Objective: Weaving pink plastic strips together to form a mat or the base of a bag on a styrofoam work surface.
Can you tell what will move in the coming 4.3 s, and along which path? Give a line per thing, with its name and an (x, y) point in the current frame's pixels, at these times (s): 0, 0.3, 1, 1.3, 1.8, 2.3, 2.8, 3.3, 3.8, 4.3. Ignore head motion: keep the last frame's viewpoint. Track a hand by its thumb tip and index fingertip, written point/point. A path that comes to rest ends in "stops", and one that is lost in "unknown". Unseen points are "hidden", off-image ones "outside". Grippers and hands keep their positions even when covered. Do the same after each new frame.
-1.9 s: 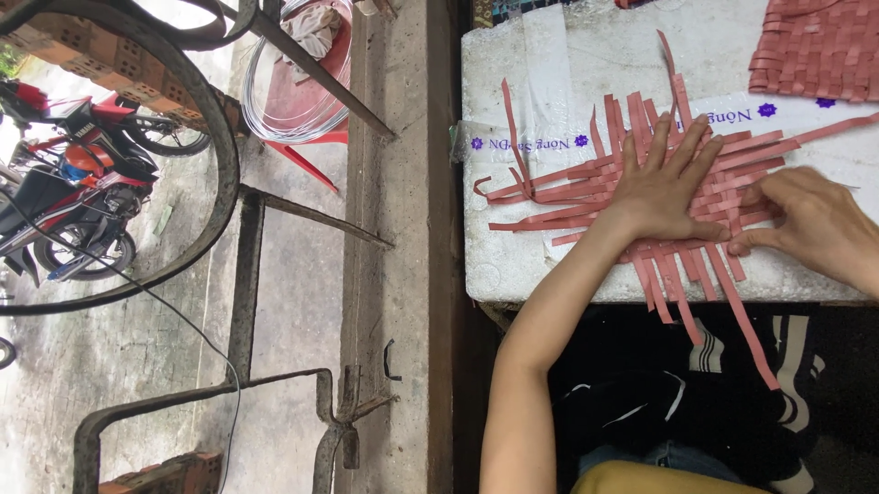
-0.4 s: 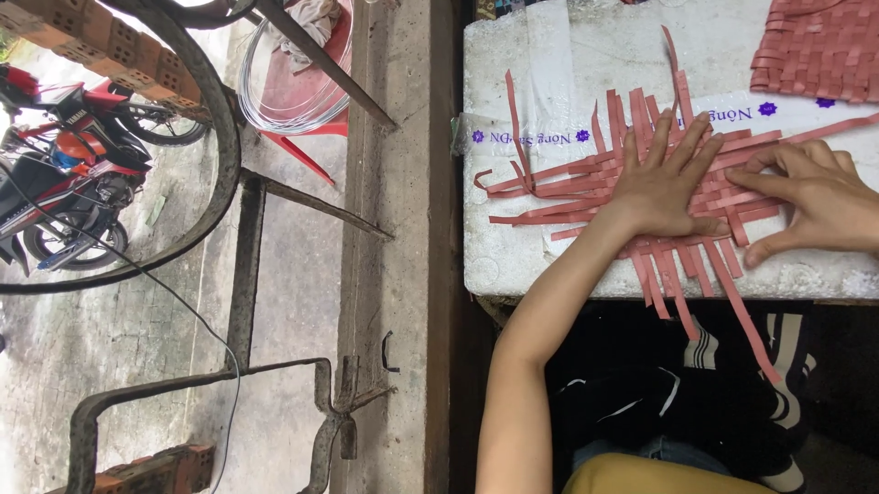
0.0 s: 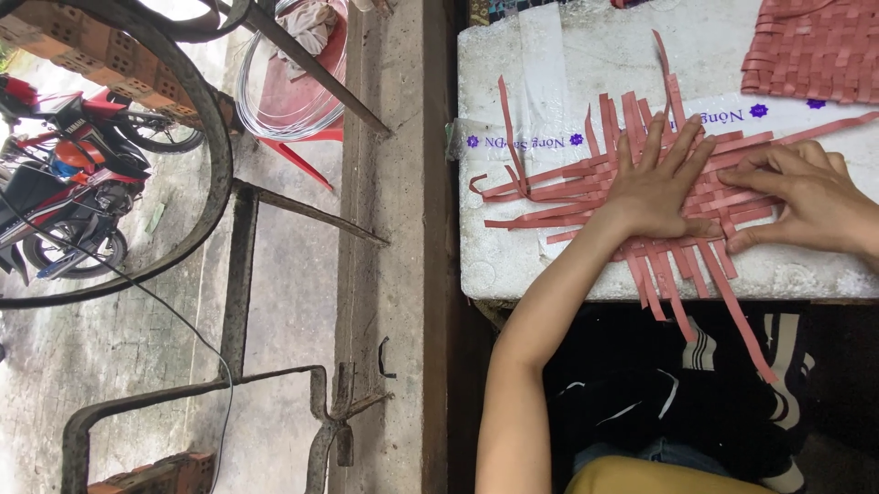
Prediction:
left hand: (725, 234)/(713, 135) (724, 235)/(713, 136) (718, 236)/(711, 136) (723, 237)/(714, 135) (725, 245)/(715, 134) (735, 247)/(713, 137) stops
right hand: (736, 252)/(717, 179) (723, 246)/(717, 176) (729, 232)/(720, 172) (722, 232)/(722, 174) (727, 225)/(725, 171) (717, 223)/(724, 170) (740, 164)/(750, 146) (758, 167)/(716, 163) (720, 172)/(728, 152) (730, 162)/(717, 148)

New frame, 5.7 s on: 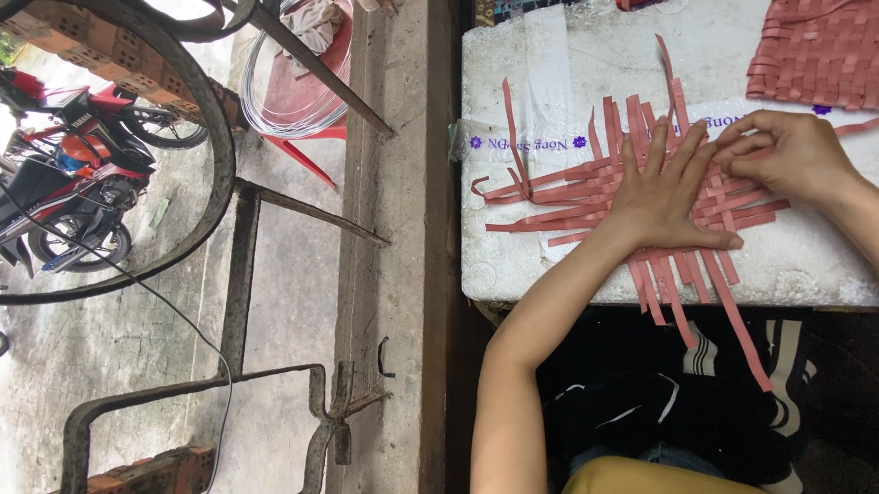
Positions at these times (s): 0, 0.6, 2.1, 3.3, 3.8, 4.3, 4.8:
left hand: (740, 249)/(713, 139) (739, 247)/(718, 142) (739, 225)/(714, 156) (740, 238)/(709, 136) stops
right hand: (723, 167)/(718, 145) (729, 166)/(722, 146) (733, 243)/(715, 203) (722, 215)/(714, 158) (741, 147)/(735, 142) (716, 149)/(719, 149) (715, 149)/(718, 149)

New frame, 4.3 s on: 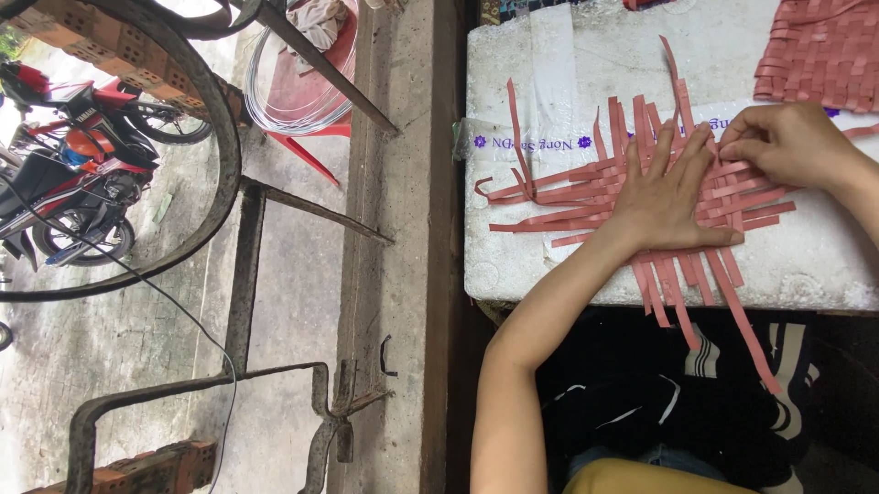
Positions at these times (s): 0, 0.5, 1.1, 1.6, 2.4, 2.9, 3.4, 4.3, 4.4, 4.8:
left hand: (743, 241)/(715, 139) (744, 242)/(715, 152) (746, 241)/(717, 153) (744, 241)/(743, 172) (743, 243)/(735, 182) (744, 242)/(735, 179) (744, 243)/(730, 184) (746, 244)/(738, 179) (745, 244)/(736, 178) (747, 243)/(750, 167)

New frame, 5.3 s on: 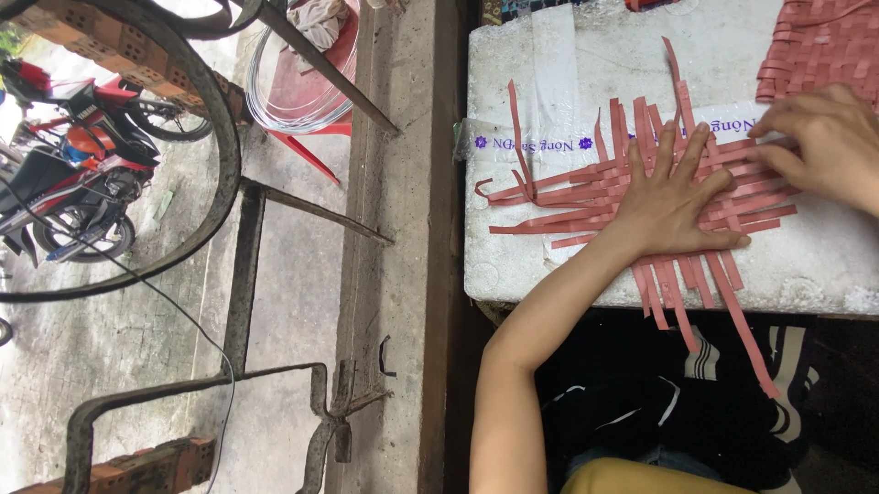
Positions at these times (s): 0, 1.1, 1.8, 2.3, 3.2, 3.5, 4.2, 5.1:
left hand: (748, 247)/(738, 178) (748, 247)/(739, 154) (749, 246)/(726, 149) (751, 247)/(724, 150) (683, 195)/(716, 147) (685, 189)/(718, 145) (681, 193)/(720, 146) (700, 199)/(722, 153)
right hand: (748, 151)/(754, 135) (732, 229)/(733, 158) (735, 231)/(728, 146) (755, 239)/(745, 200) (744, 252)/(739, 218) (732, 247)/(726, 221) (749, 280)/(731, 232) (738, 316)/(733, 248)

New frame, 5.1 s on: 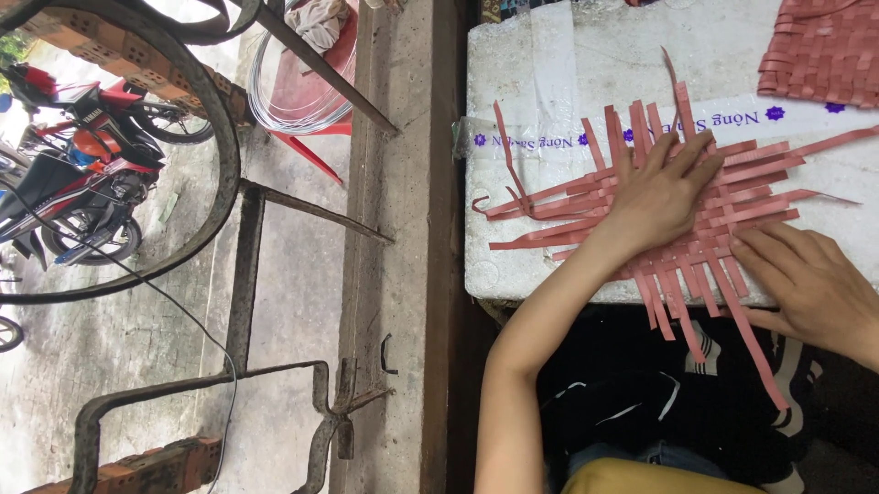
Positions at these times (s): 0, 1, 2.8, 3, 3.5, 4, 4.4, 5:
pink woven mat with loose strip ends: (670, 207) (667, 208) (747, 90) (725, 100) (710, 108) (704, 127) (696, 140) (700, 150)
left hand: (699, 197)/(721, 151) (660, 268)/(668, 265) (652, 168)/(659, 152) (647, 177)/(644, 170) (639, 192)/(638, 181) (631, 218)/(614, 199) (626, 230)/(566, 206) (624, 229)/(621, 211)
right hand: (739, 314)/(733, 245) (732, 306)/(740, 246) (828, 149)/(836, 113) (804, 157)/(817, 104) (781, 167)/(804, 157) (761, 185)/(767, 166) (752, 195)/(762, 192) (748, 205)/(759, 202)

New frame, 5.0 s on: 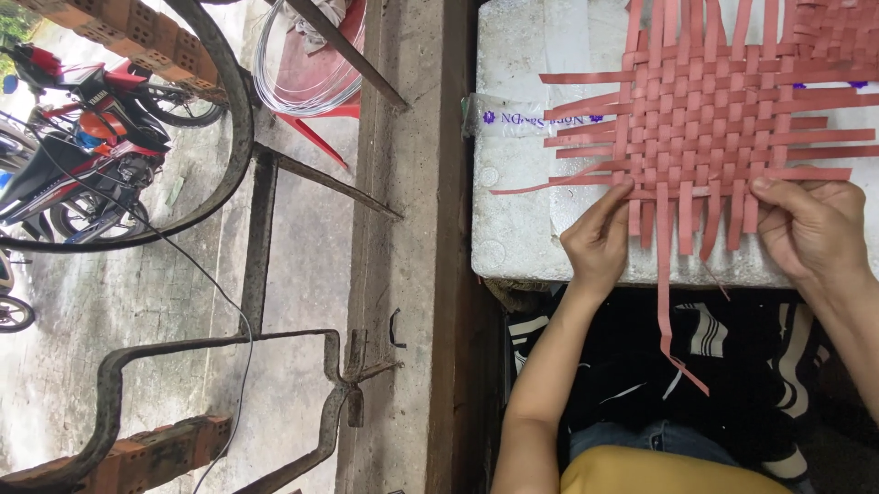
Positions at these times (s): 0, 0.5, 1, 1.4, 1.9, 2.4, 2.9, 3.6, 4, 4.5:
pink woven mat with loose strip ends: (707, 123) (702, 129) (698, 130) (697, 132) (689, 136) (686, 132) (692, 129) (683, 144) (690, 160) (672, 156)
left hand: (628, 206)/(625, 187) (632, 230)/(625, 205) (633, 210)/(633, 203) (624, 197)/(616, 194) (627, 205)/(615, 199) (626, 202)/(613, 198) (630, 221)/(621, 193) (625, 231)/(624, 210) (647, 254)/(644, 237) (648, 247)/(651, 226)
right hand: (754, 180)/(765, 177) (754, 186)/(766, 172) (749, 190)/(761, 182) (746, 194)/(762, 191) (743, 193)/(762, 193) (741, 188)/(760, 181) (750, 184)/(760, 162) (743, 191)/(759, 181) (764, 203)/(777, 196) (742, 187)/(748, 173)

